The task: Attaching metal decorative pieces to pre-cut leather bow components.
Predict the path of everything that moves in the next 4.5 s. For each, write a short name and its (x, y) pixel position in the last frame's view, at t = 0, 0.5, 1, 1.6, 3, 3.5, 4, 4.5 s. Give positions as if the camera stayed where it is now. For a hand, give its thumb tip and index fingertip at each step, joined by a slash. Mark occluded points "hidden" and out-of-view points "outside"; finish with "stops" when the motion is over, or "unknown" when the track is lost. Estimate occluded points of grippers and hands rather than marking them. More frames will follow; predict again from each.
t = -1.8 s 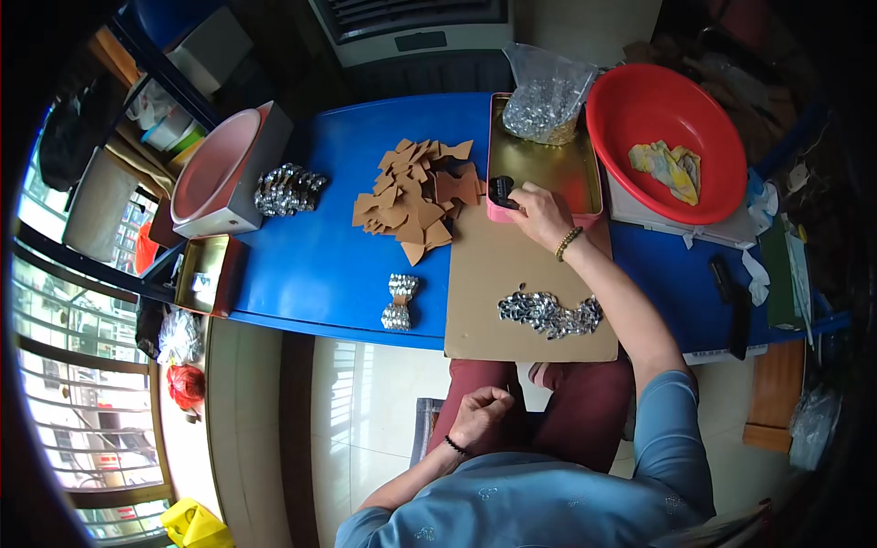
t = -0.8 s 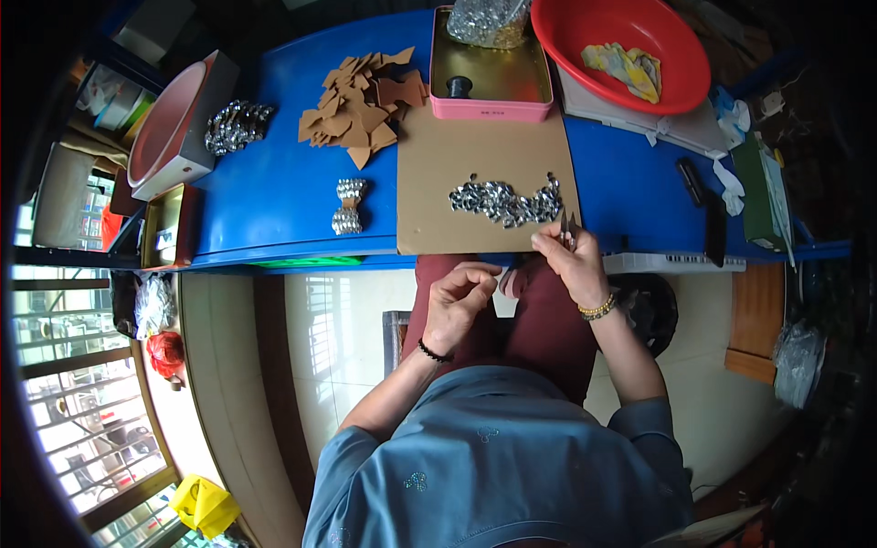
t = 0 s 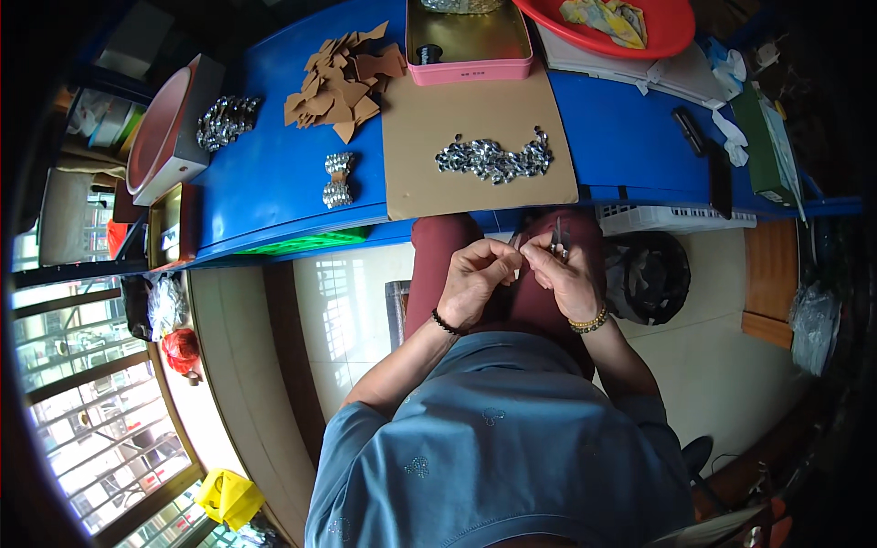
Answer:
metal thread snips: (558, 240) (551, 252) (544, 264) (545, 263) hidden (540, 267) (572, 246) (523, 282)
sewing needle with thread: (517, 244) (517, 260) (518, 275) (517, 276) stops
left hand: (514, 259)/(518, 259) (516, 288)/(521, 288) (515, 282)/(520, 283) (513, 284)/(513, 280) (507, 286)/(506, 284) (508, 288)/(507, 285) (500, 278)/(503, 280) (500, 290)/(502, 289)
right hand: (531, 250)/(529, 254) (531, 281)/(532, 288) (523, 276)/(526, 285) (524, 274)/(527, 282) unknown

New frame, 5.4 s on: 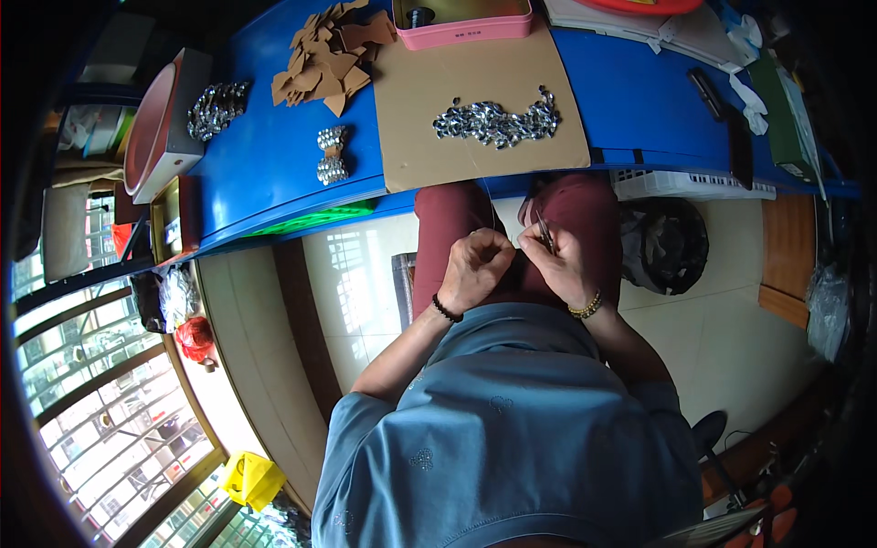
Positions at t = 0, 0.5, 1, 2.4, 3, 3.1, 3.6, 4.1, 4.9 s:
metal thread snips: (545, 236) (541, 239) (541, 240) (528, 241) (535, 229) (536, 227) (542, 217) (525, 214) (439, 21)
sewing needle with thread: (517, 247) (515, 246) (515, 245) (509, 238) (507, 239) (507, 227) (513, 214) (501, 203) hidden
left hand: (507, 254)/(507, 253) (509, 255)/(507, 252) (509, 254)/(509, 251) (501, 252)/(505, 250) (499, 247)/(503, 245) (498, 240)/(500, 239) (504, 223)/(505, 216) (491, 201)/(493, 206) (106, 270)/(120, 272)
right hand: (522, 240)/(526, 244) (520, 244)/(527, 251) (519, 244)/(526, 251) (528, 241)/(520, 228) (540, 217)/(541, 214) (540, 213)/(542, 214) (517, 219)/(522, 224) (508, 214)/(513, 206) (430, 26)/(443, 30)

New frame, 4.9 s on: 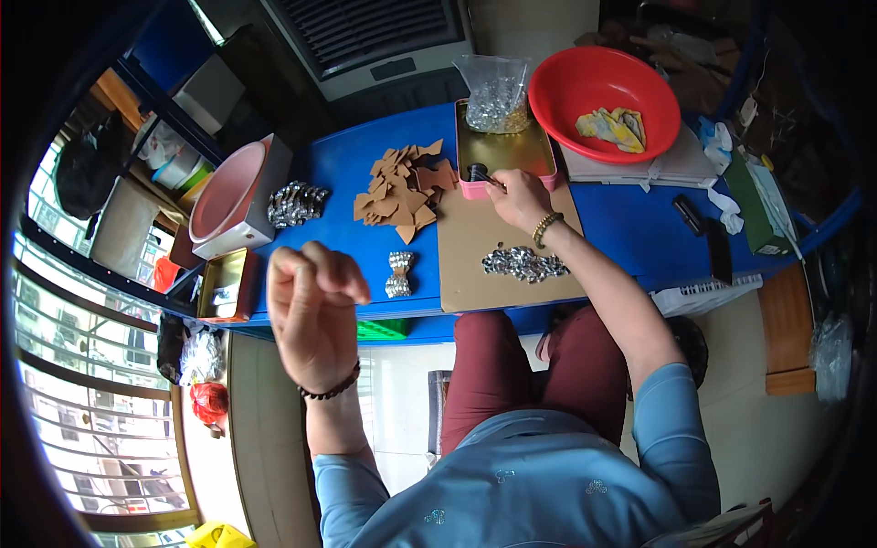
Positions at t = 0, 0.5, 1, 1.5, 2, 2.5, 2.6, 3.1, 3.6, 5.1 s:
black thread spool: (476, 173) (505, 171) (518, 170) (536, 168) stops
metal thread snips: (495, 182) (512, 160) (521, 167) (660, 245) hidden hidden hidden hidden hidden hidden
sewing needle with thread: hidden hidden hidden hidden (596, 221) (594, 240) (581, 247) (564, 275) (532, 323) hidden
left hand: (294, 270)/(304, 279) (108, 459)/(94, 433) (147, 455)/(145, 446) (322, 264)/(327, 267) (542, 196)/(543, 193) (553, 195)/(554, 193) (547, 200)/(550, 200) (567, 234)/(567, 240) (540, 319)/(544, 320) (539, 332)/(540, 336)
right hand: (489, 186)/(496, 189) (513, 164)/(517, 167) (523, 166)/(528, 169) (639, 237)/(637, 244) (760, 406)/(757, 400) (727, 476)/(725, 472) (709, 488)/(706, 486) (661, 518)/(656, 526) (691, 378)/(688, 381) (553, 330)/(559, 336)

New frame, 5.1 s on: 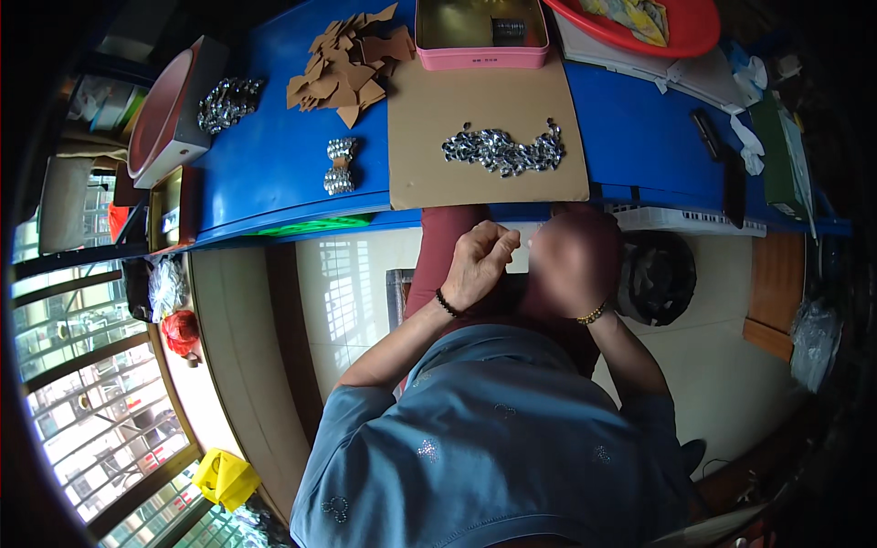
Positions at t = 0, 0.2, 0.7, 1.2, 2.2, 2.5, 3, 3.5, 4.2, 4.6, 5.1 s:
left hand: (514, 239)/(515, 244) (514, 234)/(515, 238) (499, 238)/(508, 231) (516, 241)/(517, 247) (516, 256)/(518, 257) (516, 260)/(518, 263) (522, 263)/(522, 265) (519, 262)/(521, 264) (521, 263)/(520, 266) (525, 267)/(524, 270) (520, 255)/(520, 243)
right hand: (532, 240)/(539, 247) (522, 247)/(529, 253) (521, 245)/(524, 252) (533, 239)/(535, 247) (536, 252)/(541, 259) (539, 253)/(545, 259) (538, 257)/(540, 262) (542, 254)/(544, 259) (536, 262)/(535, 260) (537, 261)/(541, 269) (543, 258)/(547, 264)

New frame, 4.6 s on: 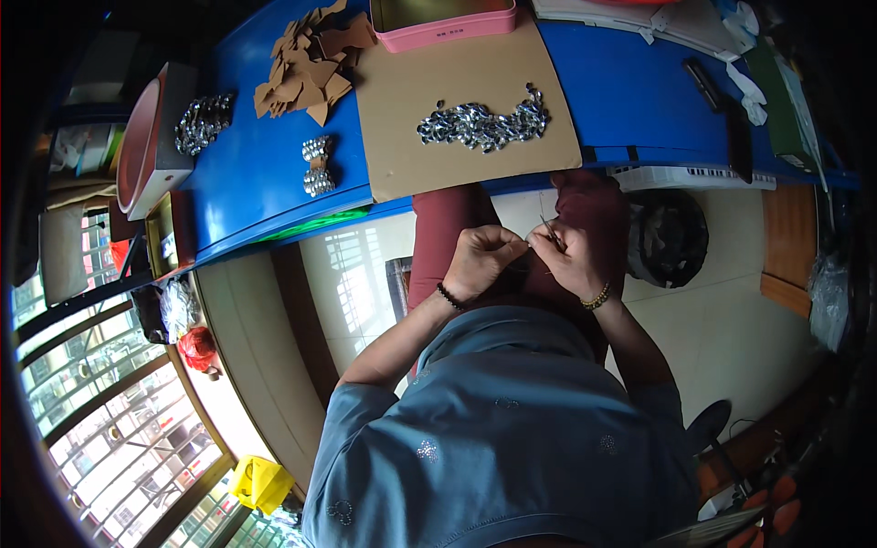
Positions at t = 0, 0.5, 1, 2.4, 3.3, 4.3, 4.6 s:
metal thread snips: (555, 236) hidden hidden hidden hidden (559, 88) (559, 88)
left hand: (520, 245)/(520, 248) (512, 235)/(511, 221) (526, 238)/(526, 243) (517, 244)/(521, 248) (523, 250)/(526, 255) (419, 200)/(431, 196) (272, 210)/(280, 211)
right hand: (533, 237)/(538, 245) (539, 233)/(544, 239) (543, 236)/(547, 240) (564, 229)/(562, 236) (538, 250)/(537, 260) (471, 243)/(461, 222) (557, 256)/(550, 264)

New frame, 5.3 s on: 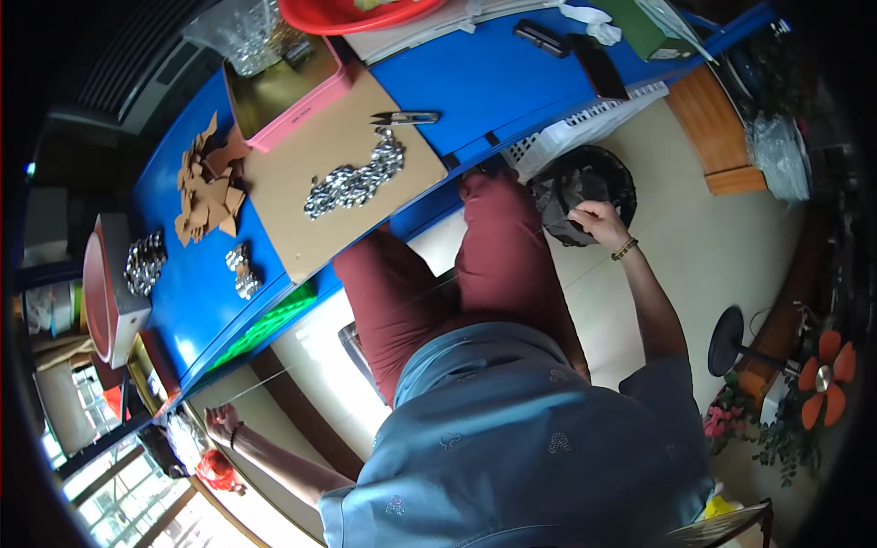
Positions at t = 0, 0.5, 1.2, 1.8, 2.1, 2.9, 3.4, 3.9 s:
brown leather bow piece: hidden hidden hidden hidden (201, 230) (348, 246) (401, 278) (397, 279)
sewing needle with thread: (260, 384) (256, 386) hidden hidden hidden hidden hidden (411, 261)
left hand: (202, 406)/(210, 418) (219, 393)/(225, 399) (215, 273)/(213, 275) (216, 203)/(201, 216) (215, 190)/(207, 209) (353, 258)/(346, 254) (405, 272)/(403, 259) (401, 270)/(401, 260)
right hand: (571, 212)/(574, 219) (615, 202)/(615, 205) (672, 251)/(672, 263) (592, 234)/(594, 234) (585, 239)/(587, 237) (413, 224)/(410, 219) (410, 256)/(410, 254) (422, 265)/(418, 258)

